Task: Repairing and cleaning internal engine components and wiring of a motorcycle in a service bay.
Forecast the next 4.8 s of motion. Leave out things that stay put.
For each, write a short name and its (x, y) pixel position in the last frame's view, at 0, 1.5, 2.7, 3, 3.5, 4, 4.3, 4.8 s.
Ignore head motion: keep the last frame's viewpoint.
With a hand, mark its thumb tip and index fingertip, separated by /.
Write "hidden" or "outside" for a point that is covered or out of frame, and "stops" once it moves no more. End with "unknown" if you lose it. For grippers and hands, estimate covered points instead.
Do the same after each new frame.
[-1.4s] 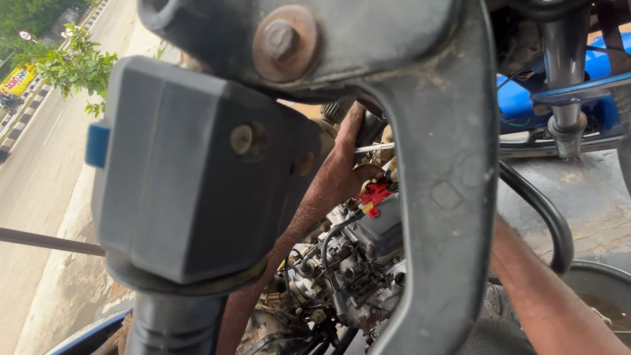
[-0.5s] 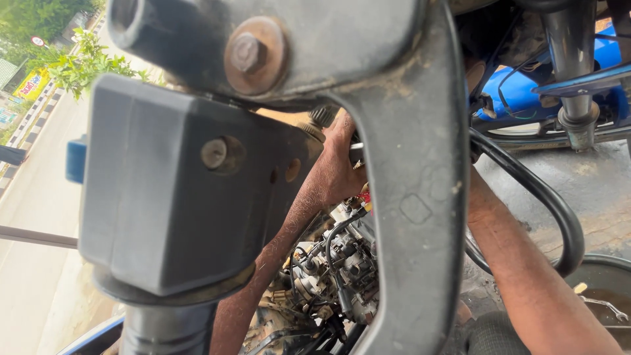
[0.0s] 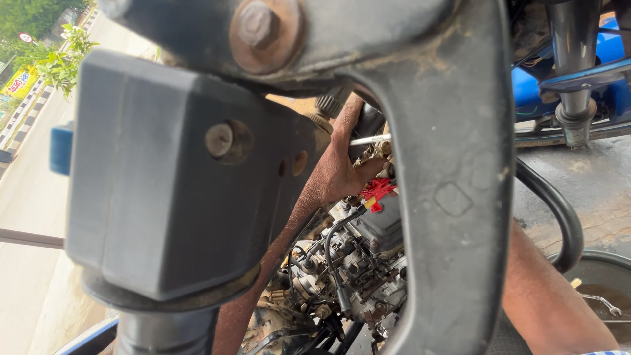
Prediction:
green-handled screwdriver: (363, 141) (350, 119) (388, 181) (399, 157) (390, 162) (384, 162) (388, 164) (369, 177)
off-white folded paper strip: hidden hidden (423, 212) (432, 210) (423, 182) (420, 189) (418, 171) (413, 172)
left hand: (374, 159)/(368, 111) (373, 157)/(364, 97) (379, 188)/(375, 178) (392, 184)/(382, 172) (378, 179)/(370, 165) (366, 176)/(364, 169) (380, 185)/(370, 173) (366, 184)/(365, 170)
right hand: (399, 165)/(396, 165) (404, 152)/(397, 162) (409, 169)/(399, 166) (406, 162)/(397, 159) (413, 171)/(404, 161) (422, 177)/(410, 158) (415, 166)/(408, 149) (422, 173)/(414, 153)

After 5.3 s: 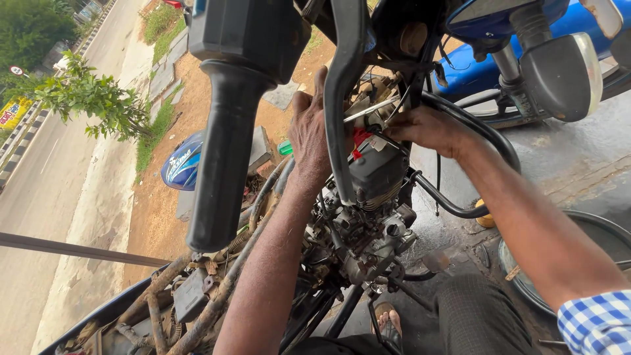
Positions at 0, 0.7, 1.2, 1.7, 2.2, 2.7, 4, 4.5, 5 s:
green-handled screwdriver: (349, 118) (353, 110) (355, 105) (339, 108) (363, 199) (330, 279) (324, 323) (361, 300) (411, 233)
dark grey cloth: hidden hidden hidden hidden hidden (361, 284) (384, 311) (406, 313) (438, 314)
off-white folded paper strip: (375, 116) (370, 147) (370, 143) (344, 130) stops
left hand: (340, 127)/(342, 90) (356, 106)/(345, 97) (341, 106)/(342, 78) (342, 111)/(348, 89) (360, 214)/(353, 199) (328, 295)/(332, 273) (323, 306)/(341, 298) (322, 310)/(365, 301) (352, 223)/(367, 216)
right hand: (386, 135)/(384, 127) (381, 132)/(376, 135) (365, 139)/(361, 151) (376, 145)/(370, 152) (397, 166)/(396, 160) (381, 271)/(372, 250) (395, 329)/(392, 307) (413, 312)/(399, 279) (421, 271)/(434, 261)

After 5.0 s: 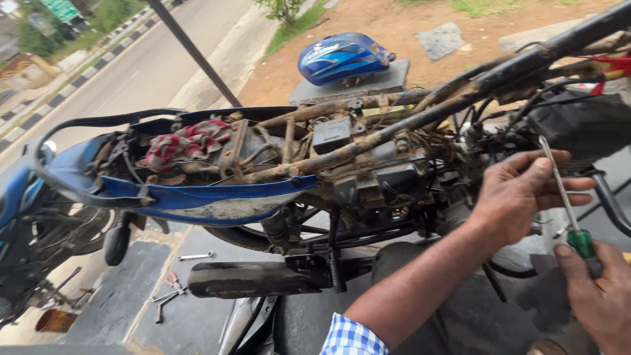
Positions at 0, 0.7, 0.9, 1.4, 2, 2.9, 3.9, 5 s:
green-handled screwdriver: (570, 212) (581, 166) (576, 160) (580, 154) (567, 151) (564, 158) (605, 156) (623, 163)
dark grey cloth: (547, 294) (562, 234) (556, 227) (557, 216) hidden hidden (578, 243) (609, 226)
left hand: (540, 163)/(558, 166) (566, 117)/(552, 95) (559, 113)/(542, 93) (561, 106)/(559, 97) (535, 179)/(577, 186) (621, 176)/outside outside/(629, 157) (609, 117)/(594, 116)
right hand: (561, 248)/(572, 250) (579, 190)/(583, 190) (573, 184)/(577, 181) (580, 174)/(589, 172) (558, 174)/(572, 196) (571, 188)/(554, 183) (607, 195)/(596, 195) (629, 189)/(612, 205)

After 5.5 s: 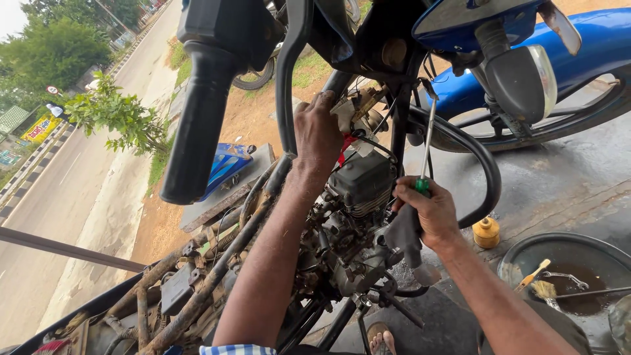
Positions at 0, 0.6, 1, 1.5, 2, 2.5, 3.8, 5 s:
green-handled screwdriver: (425, 166) (400, 162) (401, 159) (392, 134) (387, 133) (389, 131) (380, 122) (380, 109)
dark grey cloth: (404, 233) (371, 222) (374, 223) (353, 187) (353, 186) (356, 188) (380, 185) hidden
off-white folded paper strip: (345, 118) (347, 113) (354, 131) (341, 116) (348, 143) (355, 142) (344, 110) (344, 110)
left hand: (332, 118)/(331, 97) (343, 122)/(351, 90) (339, 111)/(346, 104) (331, 125)/(337, 117) (332, 122)/(351, 107) (347, 130)/(344, 122) (349, 138)/(339, 115) (354, 145)/(346, 125)
right hand: (401, 192)/(400, 186) (374, 181)/(376, 177) (376, 181)/(378, 177) (359, 151)/(366, 145) (358, 151)/(361, 147) (358, 150)/(364, 143) (364, 143)/(372, 145) (364, 127)/(379, 130)

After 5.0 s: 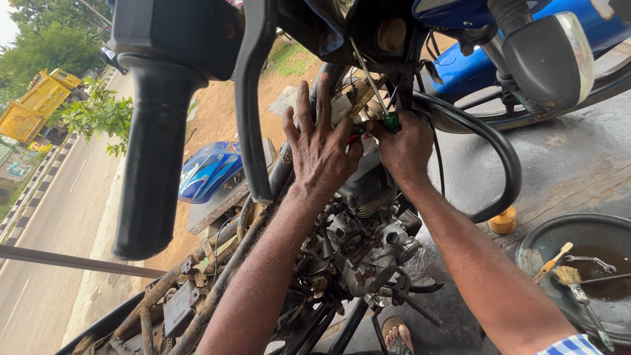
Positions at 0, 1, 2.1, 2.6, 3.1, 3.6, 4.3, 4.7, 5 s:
green-handled screwdriver: (382, 104) (402, 134) (445, 165) (390, 193) (392, 197) (397, 216) (415, 173) (426, 154) (412, 141)
dark grey cloth: hidden (371, 203) (422, 247) (437, 264) (425, 271) (426, 267) (400, 251) (375, 208) (371, 183)
off-white folded paper strip: (342, 108) (346, 119) (385, 179) (384, 219) (372, 231) (386, 245) (380, 187) (384, 158) (375, 133)
left hand: (356, 147)/(346, 125) (335, 121)/(333, 110) (384, 188)/(380, 177) (376, 226)/(374, 209) (374, 240)/(374, 227) (381, 248)/(379, 222) (380, 197)/(372, 184) (355, 151)/(355, 136) (361, 148)/(356, 113)
right hand: (366, 125)/(382, 126) (371, 154)/(373, 153) (418, 197)/(416, 194) (393, 229)/(384, 213) (389, 235)/(383, 227) (397, 233)/(390, 234) (390, 196)/(386, 187) (390, 161)/(396, 156) (377, 144)/(374, 140)

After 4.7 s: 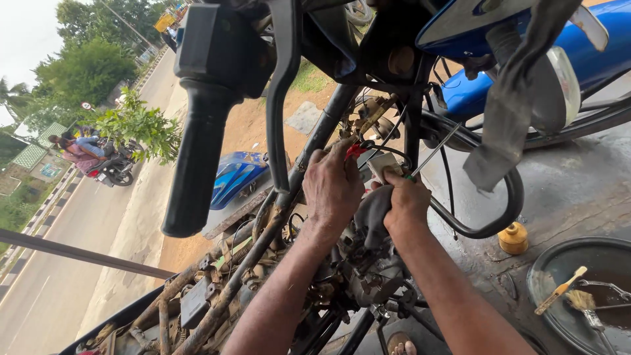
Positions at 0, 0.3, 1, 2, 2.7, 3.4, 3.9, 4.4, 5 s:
green-handled screwdriver: (422, 166) (410, 153) (403, 138) (403, 133) (400, 134) (415, 137) (407, 133) (410, 138) (408, 132)
dark grey cloth: (373, 214) (371, 191) (372, 192) (375, 192) (375, 193) (377, 191) (369, 190) stops
off-white folded paper strip: (383, 168) (373, 144) (375, 135) (372, 133) (376, 133) (377, 133) (373, 135) (372, 128) (365, 130)
left hand: (350, 160)/(352, 146) (358, 157)/(355, 125) (349, 151)/(350, 126) (352, 132)/(350, 119) (358, 135)/(355, 126) (364, 140)/(359, 123) (359, 141)/(352, 132) (355, 138)/(353, 132) (360, 134)/(350, 139)
right hand: (388, 170)/(395, 167) (377, 154)/(375, 150) (375, 153)/(372, 149) (371, 153)/(375, 142) (369, 156)/(372, 149) (381, 152)/(385, 145) (375, 150)/(378, 137) (379, 144)/(383, 135) (376, 144)/(377, 131)

